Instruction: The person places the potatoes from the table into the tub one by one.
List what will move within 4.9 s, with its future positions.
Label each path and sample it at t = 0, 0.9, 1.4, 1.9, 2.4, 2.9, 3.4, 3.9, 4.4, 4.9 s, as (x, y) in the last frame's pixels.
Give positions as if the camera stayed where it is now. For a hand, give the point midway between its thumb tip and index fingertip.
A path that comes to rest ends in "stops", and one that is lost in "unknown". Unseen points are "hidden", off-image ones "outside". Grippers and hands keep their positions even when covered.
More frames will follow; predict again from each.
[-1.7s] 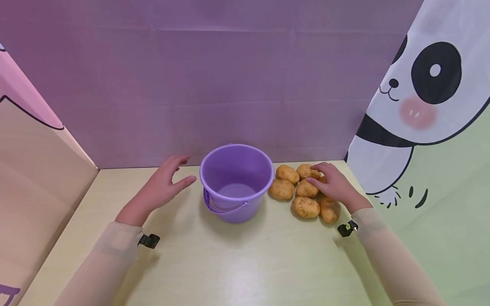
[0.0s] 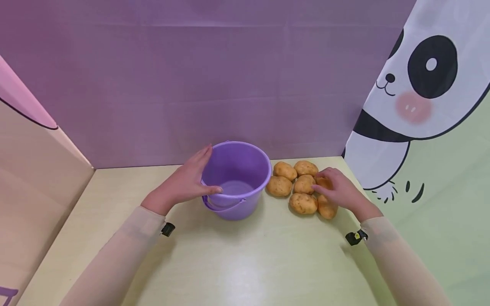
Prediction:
yellow-brown potato: (327, 207) (327, 207) (327, 207) (330, 202) (326, 193) (311, 181) (294, 166) (282, 156) (267, 153) (255, 154)
right hand: (305, 182) (313, 202) (312, 202) (315, 199) (311, 189) (297, 178) (281, 166) (269, 157) (255, 154) (242, 154)

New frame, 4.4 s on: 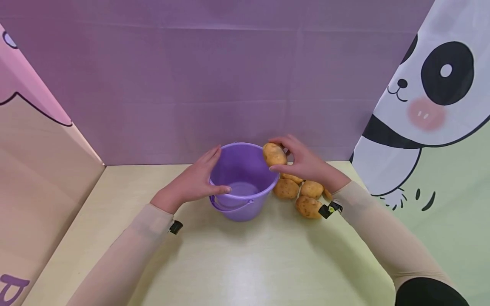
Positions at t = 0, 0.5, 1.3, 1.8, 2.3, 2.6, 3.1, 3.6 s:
yellow-brown potato: (275, 156) (262, 155) (249, 156) (246, 156) (247, 193) stops
right hand: (262, 156) (250, 156) (237, 156) (234, 155) (237, 156) (240, 157) (263, 155) (290, 157)

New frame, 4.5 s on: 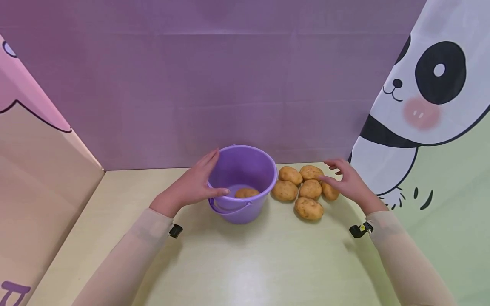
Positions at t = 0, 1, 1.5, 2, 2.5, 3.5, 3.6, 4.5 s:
yellow-brown potato: (330, 190) (330, 190) (330, 190) (330, 188) (330, 187) (333, 182) (332, 181) (321, 171)
right hand: (314, 171) (318, 179) (318, 181) (317, 183) (318, 182) (318, 177) (318, 177) (306, 168)

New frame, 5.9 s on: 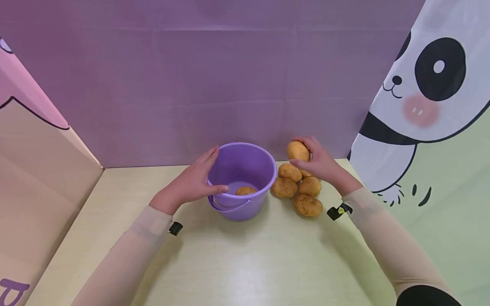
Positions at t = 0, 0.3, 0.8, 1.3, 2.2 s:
yellow-brown potato: (299, 153) (293, 150) (279, 148) (264, 149) (252, 151)
right hand: (284, 151) (277, 149) (263, 148) (250, 150) (237, 151)

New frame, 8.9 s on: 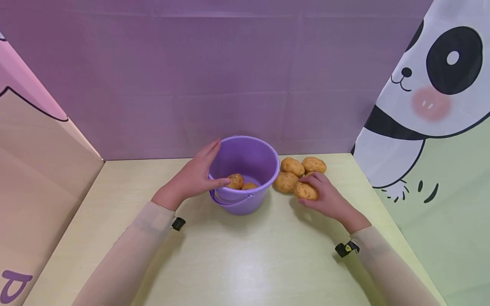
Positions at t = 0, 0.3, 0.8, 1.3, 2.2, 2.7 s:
speckled yellow-brown potato: (307, 191) (306, 188) (305, 177) (304, 167) (286, 152) (273, 148)
right hand: (291, 191) (289, 187) (289, 177) (287, 167) (270, 153) (257, 150)

